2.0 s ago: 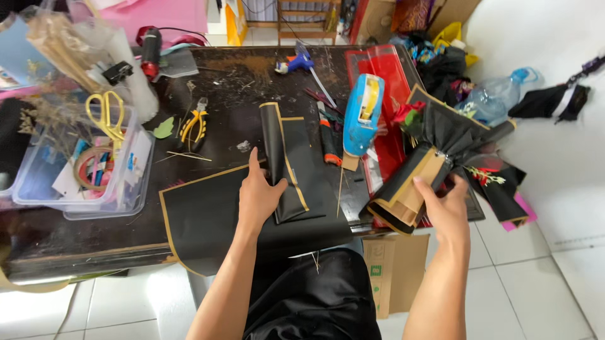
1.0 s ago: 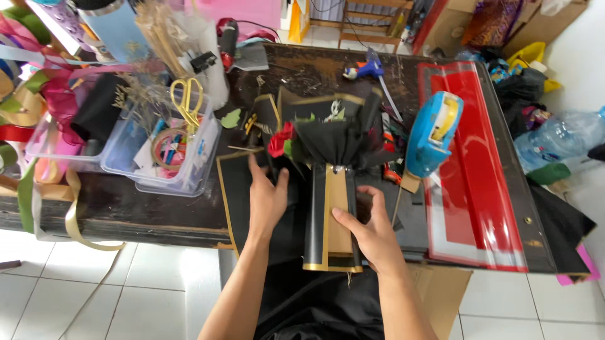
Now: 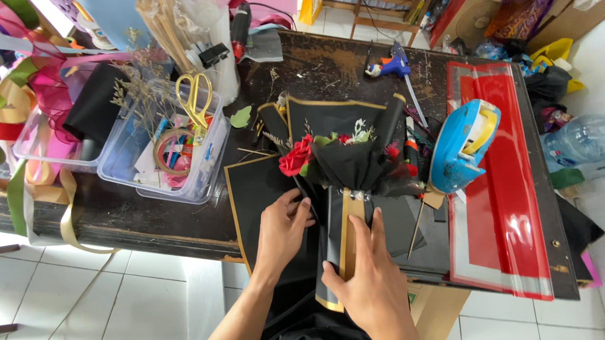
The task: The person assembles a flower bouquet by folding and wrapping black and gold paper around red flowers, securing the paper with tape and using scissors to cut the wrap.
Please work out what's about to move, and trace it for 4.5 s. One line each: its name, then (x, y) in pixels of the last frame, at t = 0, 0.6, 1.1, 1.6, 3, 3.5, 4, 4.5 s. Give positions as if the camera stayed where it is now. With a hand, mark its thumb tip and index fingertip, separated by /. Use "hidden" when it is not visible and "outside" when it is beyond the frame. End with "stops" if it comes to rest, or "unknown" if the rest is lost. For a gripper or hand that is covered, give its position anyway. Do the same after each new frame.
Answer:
red flower bouquet in black and gold wrap: (352, 189) (362, 194) (371, 203) (369, 203) (374, 215) (426, 197) (400, 214) (400, 214)
folded black paper sheet with gold border: (288, 156) (282, 153) (285, 153) (277, 162) (274, 167) (304, 185) (290, 218) (317, 186)
left hand: (307, 199)/(302, 191) (319, 207)/(319, 205) (320, 213)/(322, 220) (317, 213)/(315, 214) (323, 209)/(325, 212) (292, 230)/(290, 223) (276, 260)/(281, 255) (284, 252)/(279, 248)
right hand: (324, 265)/(350, 217) (328, 274)/(352, 226) (315, 276)/(351, 232) (323, 262)/(349, 226) (330, 264)/(354, 228) (374, 226)/(398, 205) (295, 265)/(303, 263) (307, 253)/(318, 266)

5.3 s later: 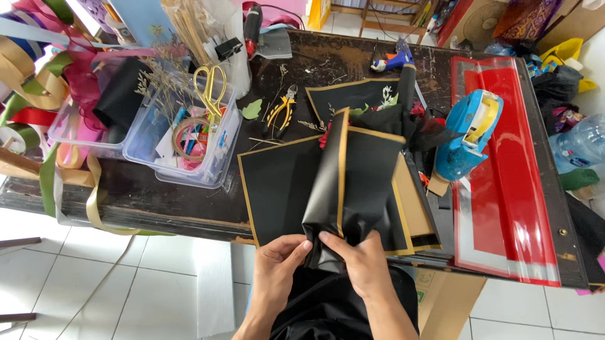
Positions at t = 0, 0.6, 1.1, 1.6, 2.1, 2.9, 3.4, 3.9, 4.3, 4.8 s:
folded black paper sheet with gold border: (350, 184) (350, 185) (349, 185) (352, 190) (333, 185) (348, 206) (348, 206) (308, 205) (297, 191) (297, 189)
left hand: (311, 243)/(312, 242) (304, 242)/(303, 236) (304, 244)/(300, 242) (304, 247)/(304, 250) (309, 249)/(306, 252) (312, 256)/(305, 258) (298, 276)/(287, 253) (284, 219)/(285, 203) (278, 189)/(268, 177) (256, 153)/(249, 169)
right hand: (322, 234)/(323, 223) (318, 237)/(320, 223) (318, 241)/(321, 226) (308, 249)/(313, 234) (315, 248)/(315, 243) (324, 260)/(327, 232) (326, 237)/(332, 208) (312, 246)/(320, 212) (286, 258)/(291, 226) (301, 260)/(302, 231)

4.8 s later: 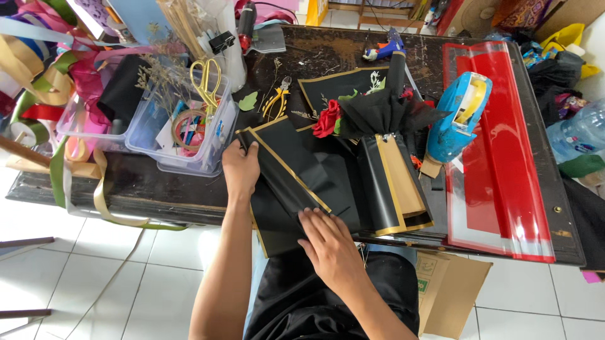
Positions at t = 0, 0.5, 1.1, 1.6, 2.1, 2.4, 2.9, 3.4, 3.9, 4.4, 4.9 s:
red flower bouquet in black and gold wrap: (383, 136) (383, 136) (383, 140) (346, 174) (342, 175) (344, 175) (346, 177) (342, 178) (346, 177) (332, 153) (343, 178)
folded black paper sheet with gold border: (293, 175) (295, 172) (303, 171) (282, 137) (273, 141) (273, 143) (272, 149) (270, 157) (272, 170) (254, 110) (335, 86)
left hand: (254, 142)/(247, 158) (264, 143)/(236, 131) (297, 201)/(296, 185) (309, 191)/(297, 168) (315, 195)/(307, 188) (317, 197)/(311, 191) (320, 195)/(317, 190) (319, 195)/(315, 198) (319, 197)/(323, 194) (322, 172)/(305, 170) (339, 170)/(314, 172)
right hand: (299, 241)/(299, 214) (301, 245)/(298, 218) (365, 187)/(400, 151) (335, 229)/(348, 191) (329, 234)/(346, 196) (332, 236)/(347, 197) (333, 237)/(347, 197) (333, 236)/(344, 198) (333, 236)/(348, 198) (340, 217)/(357, 177) (354, 208)/(355, 172)

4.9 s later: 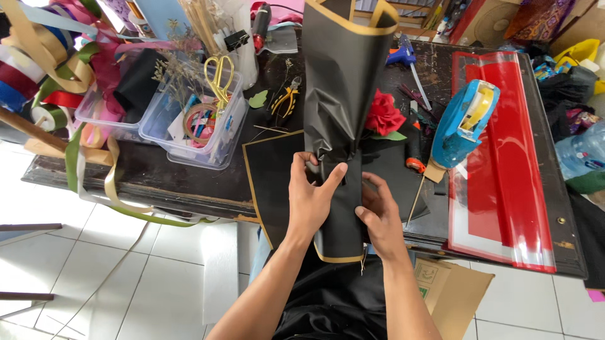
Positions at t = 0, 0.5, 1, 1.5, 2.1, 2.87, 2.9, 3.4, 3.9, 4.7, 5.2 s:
red flower bouquet in black and gold wrap: (345, 175) (350, 178) (343, 174) (299, 159) (289, 165) (326, 179) (326, 179) (331, 199) (319, 183) (291, 155) (331, 156)
folded black paper sheet with gold border: (342, 85) (362, 90) (366, 93) (394, 129) (385, 142) (398, 111) (393, 107) (424, 114) (446, 141) (382, 114) (377, 70)
left hand: (342, 167)/(317, 168) (347, 169)/(320, 172) (344, 173)/(318, 173) (320, 201)/(293, 193) (306, 206)/(282, 196) (332, 197)/(312, 192) (333, 197)/(314, 191) (343, 206)/(320, 201) (339, 212)/(314, 199) (308, 188)/(283, 181) (329, 166)/(303, 168)
right hand: (355, 205)/(358, 170) (351, 167)/(366, 150) (365, 149)/(362, 160) (453, 144)/(458, 142) (465, 179)/(490, 141) (345, 202)/(343, 198) (345, 202)/(343, 197) (356, 209)/(361, 206) (356, 213)/(361, 213) (531, 126)/(536, 130) (475, 129)/(478, 135)

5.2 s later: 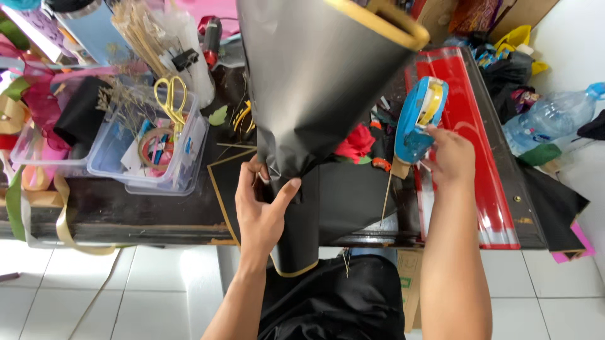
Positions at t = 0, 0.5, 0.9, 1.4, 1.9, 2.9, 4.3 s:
red flower bouquet in black and gold wrap: (293, 170) (299, 174) (299, 181) (295, 192) (290, 194) (286, 193) (287, 169)
folded black paper sheet with gold border: (326, 80) (307, 84) (298, 89) (316, 88) (309, 91) (300, 89) (332, 72)
piece of clear tape: hidden (423, 163) (317, 263) (302, 208) (297, 209) (284, 212) hidden
left hand: (293, 180)/(266, 185) (295, 182)/(272, 188) (295, 190)/(271, 195) (298, 200)/(271, 207) (293, 202)/(265, 208) (295, 218)/(266, 207) (267, 190)/(268, 193)
right hand: (429, 124)/(432, 129) (437, 152)/(438, 153) (329, 253)/(323, 252) (312, 209)/(316, 203) (305, 207)/(313, 204) (291, 210)/(297, 214) (281, 232)/(319, 165)

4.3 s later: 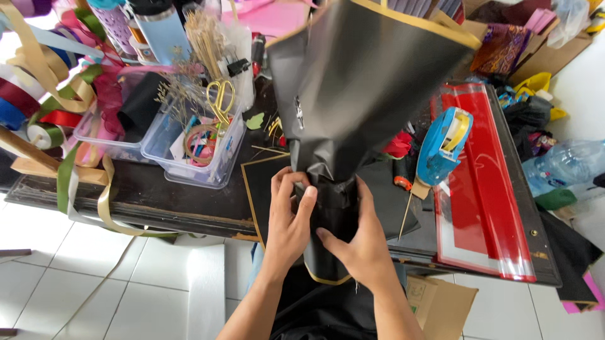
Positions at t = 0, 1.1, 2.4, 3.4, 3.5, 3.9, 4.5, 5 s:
red flower bouquet in black and gold wrap: (329, 170) (322, 168) (315, 181) (302, 174) (302, 173) (312, 172) (328, 175) (314, 173)
folded black paper sheet with gold border: (383, 90) (396, 104) (396, 137) (363, 124) (363, 121) (381, 109) (407, 114) (383, 103)
piece of clear tape: hidden hidden hidden hidden hidden (446, 193) (323, 209) (320, 213)
left hand: (311, 186)/(309, 190) (320, 191)/(315, 193) (311, 217)/(299, 226) (301, 208)/(285, 228) (301, 207)/(284, 227) (309, 203)/(287, 226) (327, 204)/(320, 217) (314, 201)/(303, 221)
right hand: (316, 228)/(356, 172) (340, 248)/(353, 186) (453, 104)/(453, 87) (457, 147)/(458, 148) (463, 148)/(460, 151) (458, 174)/(454, 177) (335, 229)/(323, 209) (328, 207)/(337, 211)

